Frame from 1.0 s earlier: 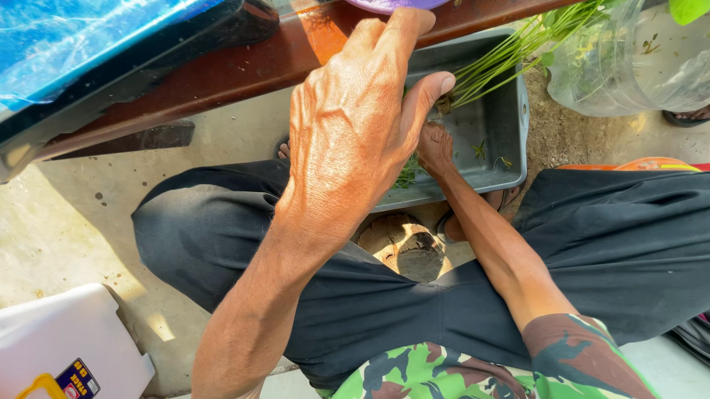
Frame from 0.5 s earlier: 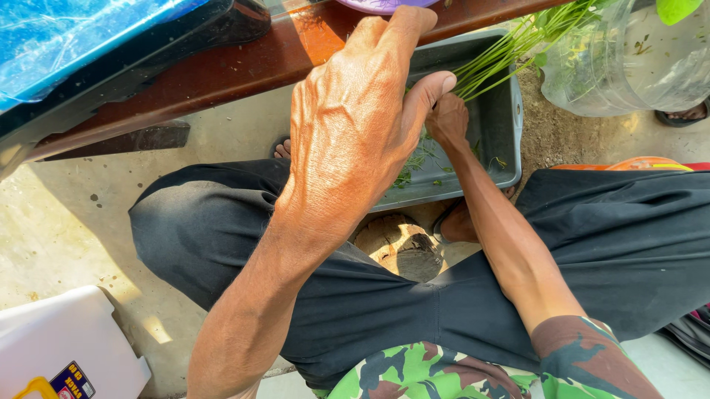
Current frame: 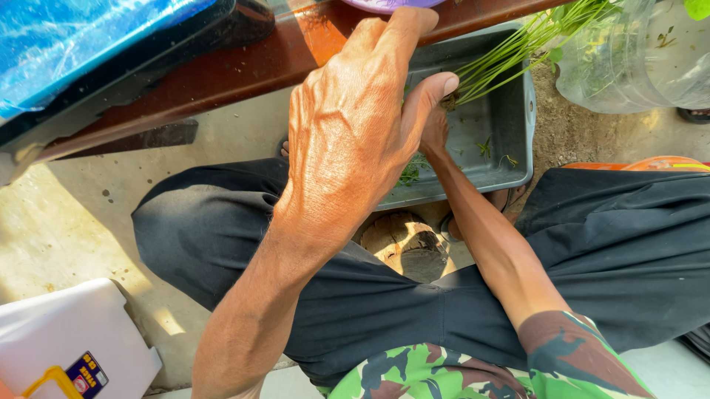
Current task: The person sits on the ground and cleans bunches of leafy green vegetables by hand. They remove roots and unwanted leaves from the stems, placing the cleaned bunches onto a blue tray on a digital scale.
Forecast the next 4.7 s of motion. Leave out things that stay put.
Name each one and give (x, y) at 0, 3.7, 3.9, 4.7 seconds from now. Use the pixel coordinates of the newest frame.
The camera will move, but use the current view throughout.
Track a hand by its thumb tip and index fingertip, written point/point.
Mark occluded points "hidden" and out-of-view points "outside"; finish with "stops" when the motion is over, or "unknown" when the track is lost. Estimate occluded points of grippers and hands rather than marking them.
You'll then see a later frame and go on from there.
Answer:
right hand: (403, 114)/(415, 116) (253, 30)/(269, 24) (255, 18)/(268, 15) outside

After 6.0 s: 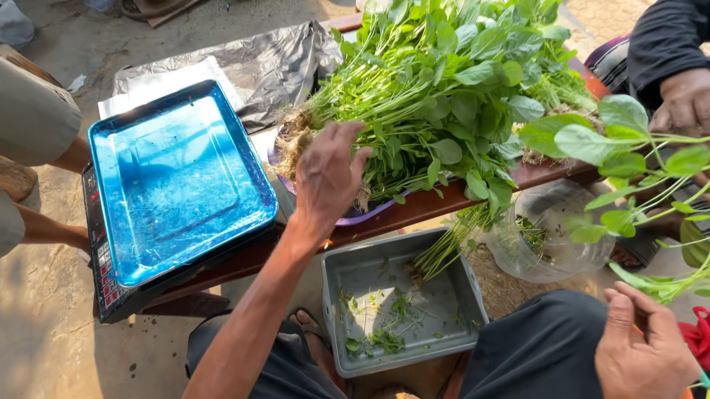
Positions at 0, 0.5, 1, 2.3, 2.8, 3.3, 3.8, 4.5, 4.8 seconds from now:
bunch of leafy greens with roots: (383, 86) (388, 67) (376, 109) (283, 185) (264, 196) (260, 197) (295, 204) (278, 210) (267, 214)
left hand: (368, 160)/(360, 139) (323, 106)/(317, 97) (397, 205)/(388, 187) (313, 213)/(329, 199) (291, 212)/(303, 198) (290, 215)/(304, 198) (331, 226)/(340, 209) (326, 237)/(339, 219) (304, 228)/(315, 215)
right hand: (613, 303)/(615, 296) (521, 279)/(524, 267) (454, 259)/(459, 227) (385, 281)/(383, 264) (389, 286)/(390, 274) unknown

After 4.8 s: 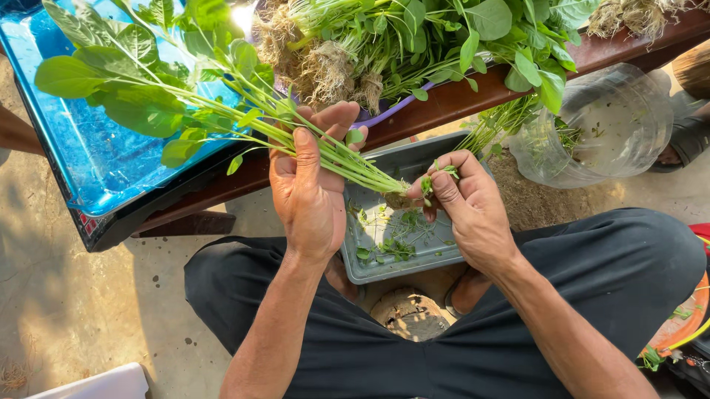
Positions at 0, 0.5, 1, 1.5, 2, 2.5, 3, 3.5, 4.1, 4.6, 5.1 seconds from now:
bunch of leafy greens with roots: (244, 111) (211, 102) (224, 109) (226, 110) (230, 134) (236, 138) (205, 155) (205, 150) (240, 140) (229, 160) (237, 150)
left hand: (300, 134)/(313, 115) (254, 128)/(267, 98) (292, 140)/(309, 119) (277, 139)/(293, 120) (293, 141)/(316, 138) (274, 151)/(316, 190) (230, 152)/(285, 189) (226, 157)/(272, 215) (286, 163)/(309, 223) (297, 187)/(314, 241) (292, 177)/(343, 209)
right hand: (438, 172)/(432, 170) (435, 175)/(425, 157) (399, 206)/(398, 185) (406, 191)/(399, 176) (381, 223)/(393, 187) (389, 209)/(389, 202) (439, 180)/(433, 186) unknown

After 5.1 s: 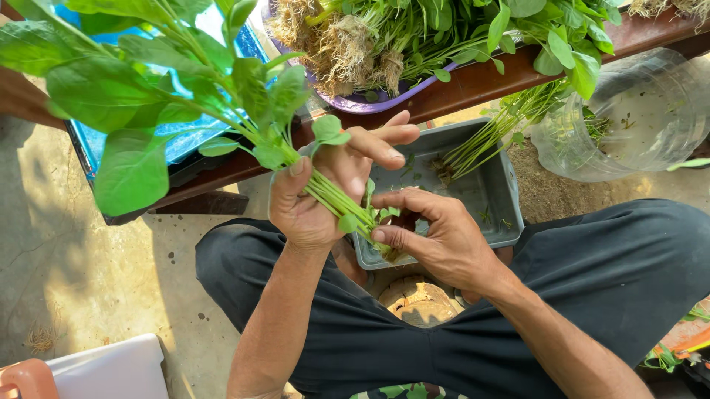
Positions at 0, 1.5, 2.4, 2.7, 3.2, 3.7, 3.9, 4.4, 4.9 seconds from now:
bunch of leafy greens with roots: (250, 127) (304, 98) (288, 102) (293, 103) (284, 103) (274, 101) (262, 99) (246, 105) (264, 102)
left hand: (306, 158)/(357, 193) (401, 156)/(388, 130) (384, 148)/(372, 122) (391, 155)/(379, 124) (390, 149)/(378, 129) (412, 165)/(396, 141) (429, 184)/(413, 155) (414, 164)/(403, 147) (410, 182)/(409, 145)
right hand: (378, 233)/(374, 204) (413, 197)/(414, 170) (440, 175)/(431, 175) (422, 203)/(405, 187) (421, 191)/(418, 174) (414, 198)/(418, 191) (430, 184)/(430, 177) (464, 163)/(455, 162) outside/(698, 277)

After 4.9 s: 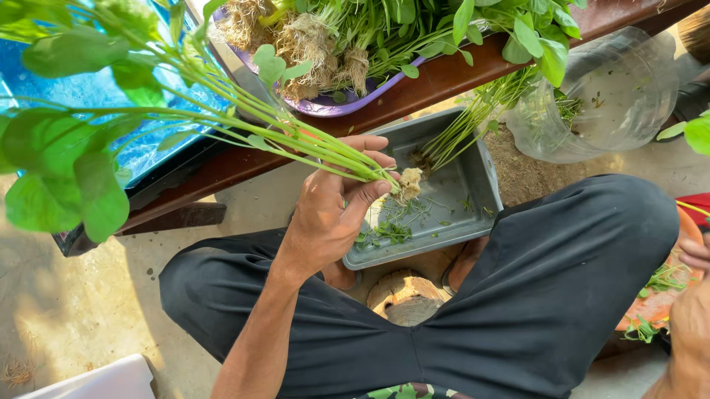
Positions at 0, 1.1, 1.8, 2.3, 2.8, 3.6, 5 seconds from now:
bunch of leafy greens with roots: (222, 109) (273, 90) (268, 93) (260, 86) (274, 86) (317, 100) (254, 96)
left hand: (387, 182)/(382, 143) (405, 205)/(402, 130) (402, 205)/(395, 124) (400, 200)/(379, 111) (389, 202)/(388, 124) (412, 198)/(417, 170) (397, 181)/(394, 137)
right hand: (688, 259)/(676, 251) (425, 195)/(428, 178) (417, 195)/(420, 169) (436, 210)/(429, 199) (402, 206)/(401, 190) (427, 175)/(441, 159) (409, 197)/(419, 181)

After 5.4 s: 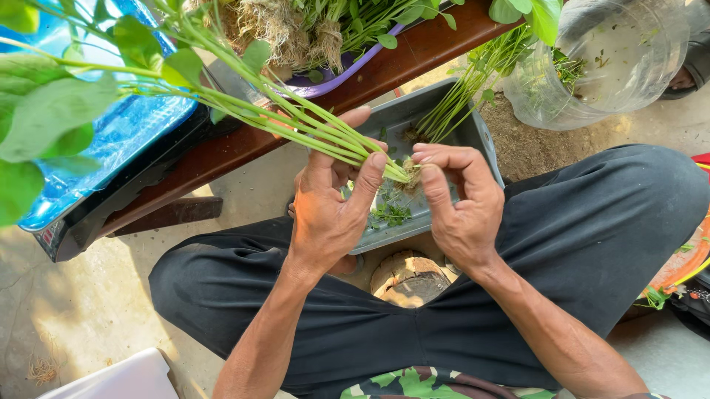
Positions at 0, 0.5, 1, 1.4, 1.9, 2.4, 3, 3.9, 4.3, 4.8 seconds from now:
bunch of leafy greens with roots: (211, 94) (214, 117) (218, 144) (199, 138) (203, 151) (200, 145) (205, 162) (202, 149) (208, 116) (196, 111)
left hand: (383, 161)/(364, 114) (388, 167)/(380, 125) (397, 170)/(387, 134) (356, 149)/(343, 120) (374, 160)/(357, 133) (354, 149)/(340, 123) (375, 163)/(339, 139) (371, 156)/(335, 145) (371, 158)/(345, 133) (352, 144)/(328, 122)
right hand: (423, 170)/(425, 161) (402, 179)/(413, 155) (421, 173)/(431, 164) (435, 171)/(434, 163) (403, 179)/(410, 161) (417, 181)/(422, 173) (394, 181)/(408, 161) (405, 189)/(420, 152) (424, 173)/(426, 168) (413, 193)/(404, 171)

